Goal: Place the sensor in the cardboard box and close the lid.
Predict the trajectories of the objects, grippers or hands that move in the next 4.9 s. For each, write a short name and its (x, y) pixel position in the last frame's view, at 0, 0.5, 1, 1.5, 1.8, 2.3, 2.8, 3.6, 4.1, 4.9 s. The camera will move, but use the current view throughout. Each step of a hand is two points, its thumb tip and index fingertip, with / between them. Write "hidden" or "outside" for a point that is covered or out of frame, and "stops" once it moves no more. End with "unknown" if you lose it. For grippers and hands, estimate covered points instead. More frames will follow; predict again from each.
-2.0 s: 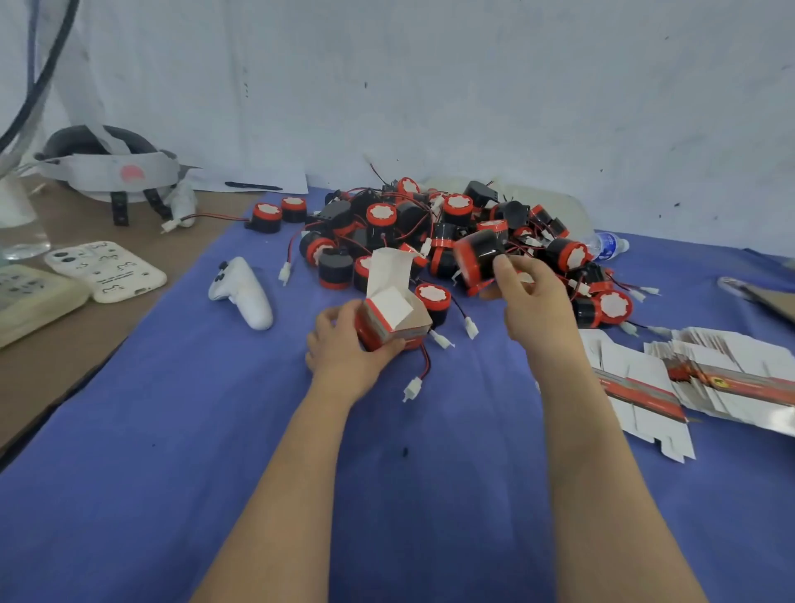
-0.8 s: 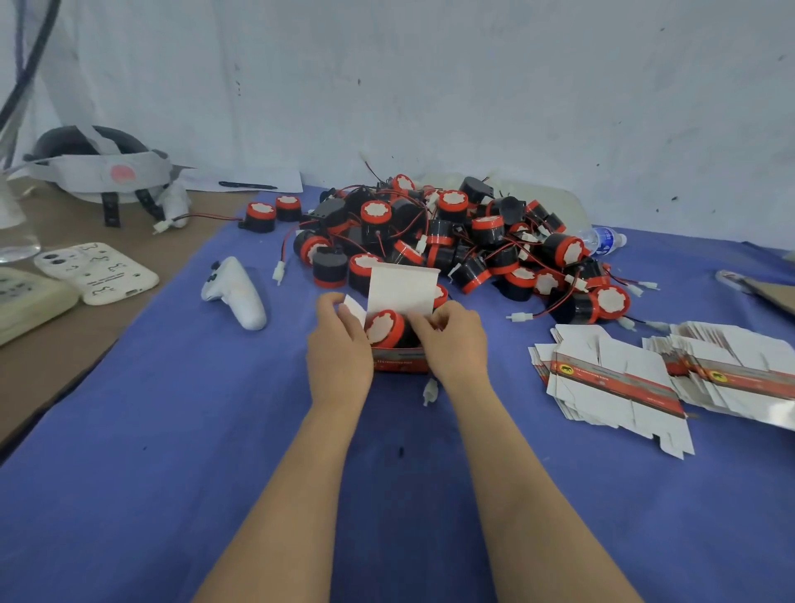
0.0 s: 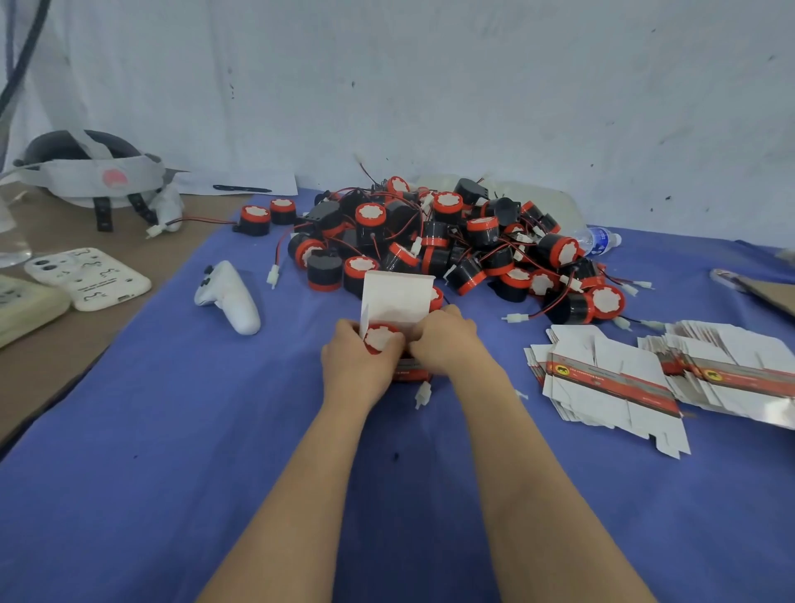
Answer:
left hand: (396, 331)/(367, 327) (375, 322)/(351, 313) (375, 328)/(361, 316) (378, 330)/(361, 317) (378, 329)/(363, 316) (384, 325)/(365, 318) (377, 330)/(365, 320) (380, 327)/(363, 316) (375, 323)/(365, 319) (378, 331)/(364, 317)
right hand: (415, 340)/(419, 337) (425, 351)/(442, 360) (435, 315)/(419, 311) (435, 324)/(432, 301) (455, 319)/(437, 297) (384, 311)/(394, 332) (423, 312)/(430, 291) (392, 326)/(401, 338) (412, 333)/(399, 326) (404, 322)/(408, 320)

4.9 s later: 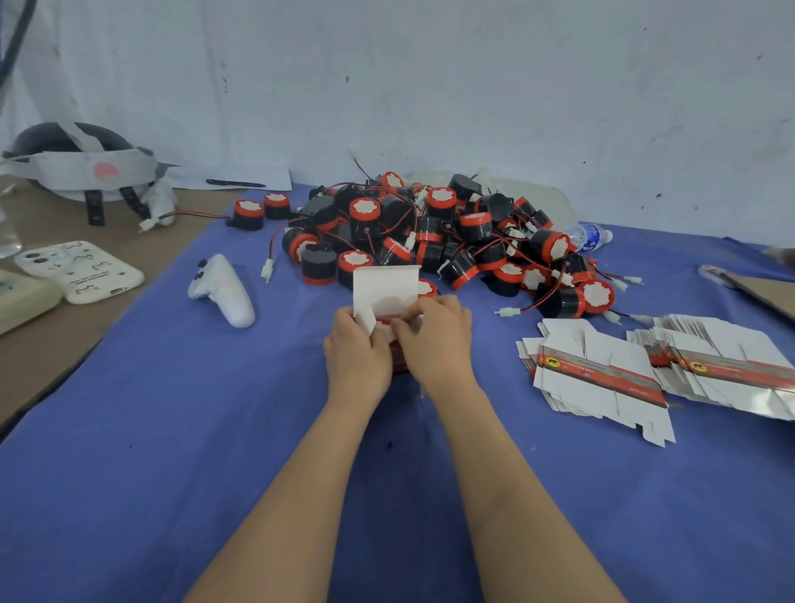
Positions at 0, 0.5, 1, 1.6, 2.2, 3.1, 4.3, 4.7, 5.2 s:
red and white cardboard box: (393, 341) (399, 342) (395, 335) (402, 332) (399, 332) (407, 311) (394, 311) (401, 314) (415, 330)
left hand: (372, 324)/(359, 310) (378, 322)/(351, 296) (363, 321)/(372, 285) (387, 321)/(387, 300) (379, 320)/(368, 298) (398, 302)/(382, 275) (349, 295)/(354, 285) (372, 292)/(365, 264) (407, 310)/(402, 269)
right hand: (398, 315)/(402, 314) (422, 331)/(429, 319) (411, 323)/(406, 311) (422, 320)/(417, 297) (424, 316)/(418, 312) (428, 294)/(420, 306) (372, 307)/(410, 304) (389, 292)/(391, 296) (414, 287)/(412, 296)

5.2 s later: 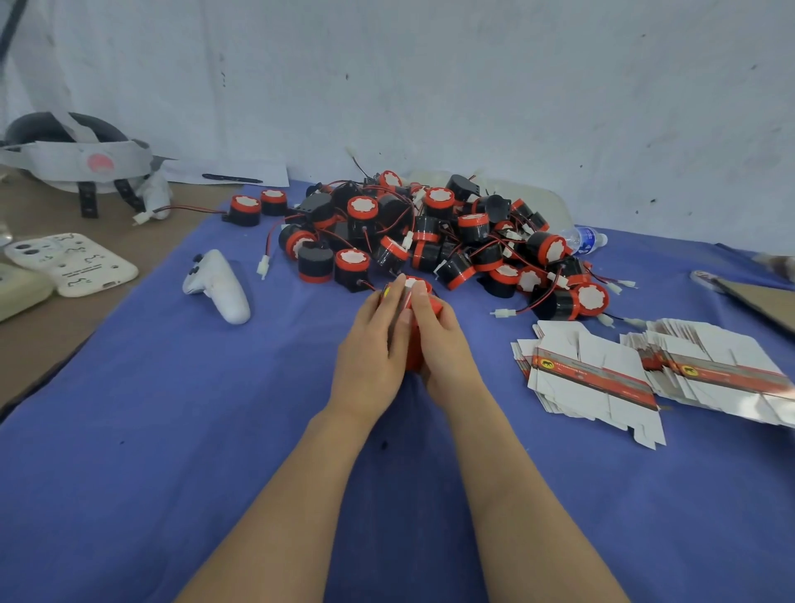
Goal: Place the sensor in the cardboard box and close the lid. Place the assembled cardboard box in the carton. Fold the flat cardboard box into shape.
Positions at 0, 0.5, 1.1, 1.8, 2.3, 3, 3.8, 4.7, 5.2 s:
red and white cardboard box: (411, 329) (412, 330) (682, 282) hidden hidden hidden hidden hidden hidden
red and white cardboard box: (595, 378) (595, 378) (595, 378) (595, 378) (595, 378) (587, 365) (419, 278) (429, 290) (454, 308)
left hand: (403, 309)/(400, 268) (402, 303)/(396, 271) (657, 251)/(623, 247) outside (502, 341)/(501, 343) (549, 339)/(543, 309) (359, 227)/(363, 222) (385, 308)/(392, 259) (413, 294)/(434, 283)
right hand: (411, 286)/(409, 295) (431, 283)/(401, 298) (752, 278)/(731, 299) outside (559, 360)/(576, 352) (595, 369)/(623, 364) (439, 276)/(450, 278) (457, 280)/(440, 281) (507, 277)/(464, 285)

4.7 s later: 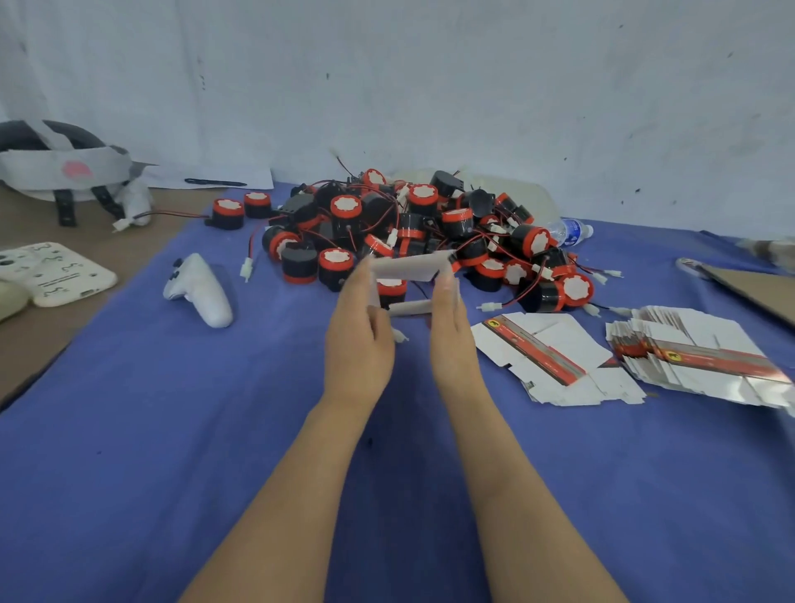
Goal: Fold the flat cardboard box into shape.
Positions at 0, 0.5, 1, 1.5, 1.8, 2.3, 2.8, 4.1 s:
red and white cardboard box: (410, 286) (436, 303) (412, 305) (433, 306) (422, 311) (403, 314) (426, 321) (434, 277)
left hand: (367, 306)/(372, 256) (394, 291)/(414, 279) (383, 289)/(390, 261) (399, 286)/(425, 290) (403, 294)/(379, 259) (391, 309)/(386, 277) (403, 319)/(410, 268) (360, 281)/(374, 273)
right hand: (436, 275)/(422, 276) (486, 269)/(446, 280) (437, 291)/(425, 299) (436, 310)/(440, 288) (425, 318)/(420, 296) (418, 289)/(398, 291) (424, 325)/(424, 302) (416, 305)/(455, 242)

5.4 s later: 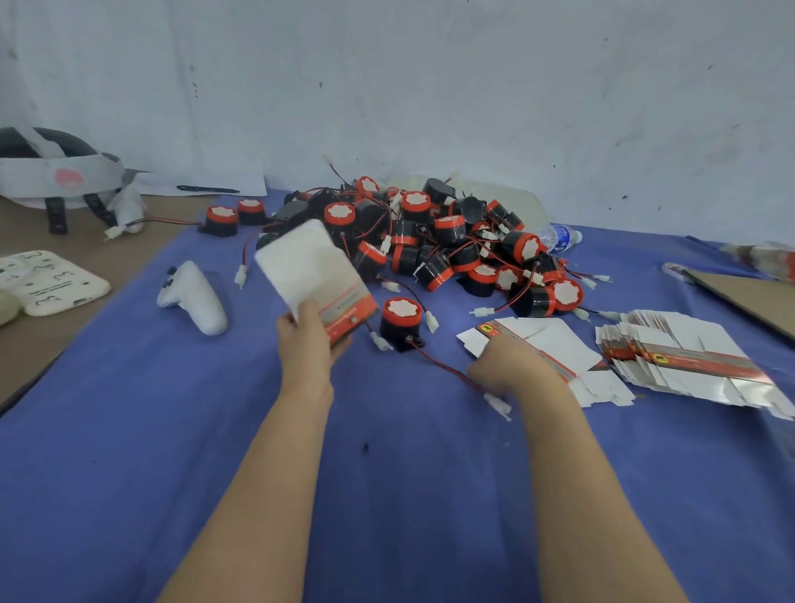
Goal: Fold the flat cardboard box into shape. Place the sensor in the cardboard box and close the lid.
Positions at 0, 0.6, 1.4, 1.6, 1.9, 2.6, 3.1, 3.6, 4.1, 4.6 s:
red and white cardboard box: (330, 298) (381, 332) (387, 347) (387, 347) (390, 343) (399, 341) (399, 344) (394, 343) (396, 344) (383, 337)
black and red wired sensor: (401, 321) (464, 262) (388, 316) (387, 321) (387, 330) (386, 335) (386, 335) (382, 335) (383, 334) (376, 336)
left hand: (309, 303)/(310, 302) (343, 315)/(348, 310) (352, 306)/(367, 335) (355, 307)/(374, 331) (379, 317)/(372, 319) (390, 324)/(367, 318) (390, 325)/(370, 320) (392, 325)/(371, 319) (393, 325)/(372, 322) (382, 333)/(369, 328)
right hand: (481, 367)/(488, 390) (444, 272)/(489, 236) (380, 333)/(393, 288) (371, 326)/(386, 301) (397, 327)/(403, 333) (486, 291)/(480, 326) (424, 273)/(422, 274) (420, 324)/(404, 323) (427, 322)/(427, 316) (399, 302)/(392, 292)

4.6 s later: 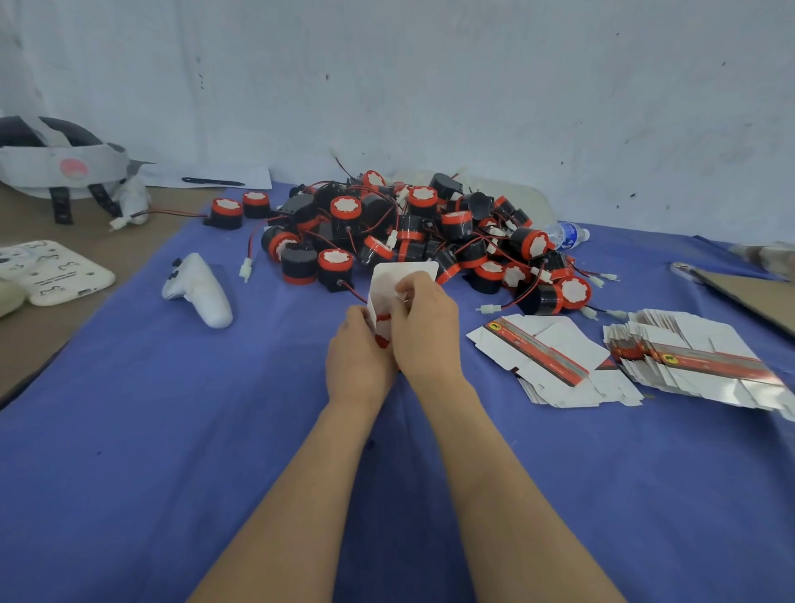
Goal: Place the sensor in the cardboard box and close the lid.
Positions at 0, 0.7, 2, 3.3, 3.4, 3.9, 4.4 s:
red and white cardboard box: (390, 332) (401, 337) (412, 326) (413, 334) stops
black and red wired sensor: (384, 331) (390, 330) (404, 326) hidden hidden hidden hidden
left hand: (388, 329)/(375, 323) (398, 324)/(379, 319) (402, 309)/(397, 286) (411, 332)/(401, 306) (411, 329)/(400, 303) (400, 330)/(407, 315) (392, 330)/(385, 313)
right hand: (407, 298)/(399, 287) (427, 315)/(422, 304) (429, 316)/(436, 312) (430, 331)/(429, 303) (429, 332)/(434, 301) (431, 321)/(425, 312) (438, 328)/(423, 327)

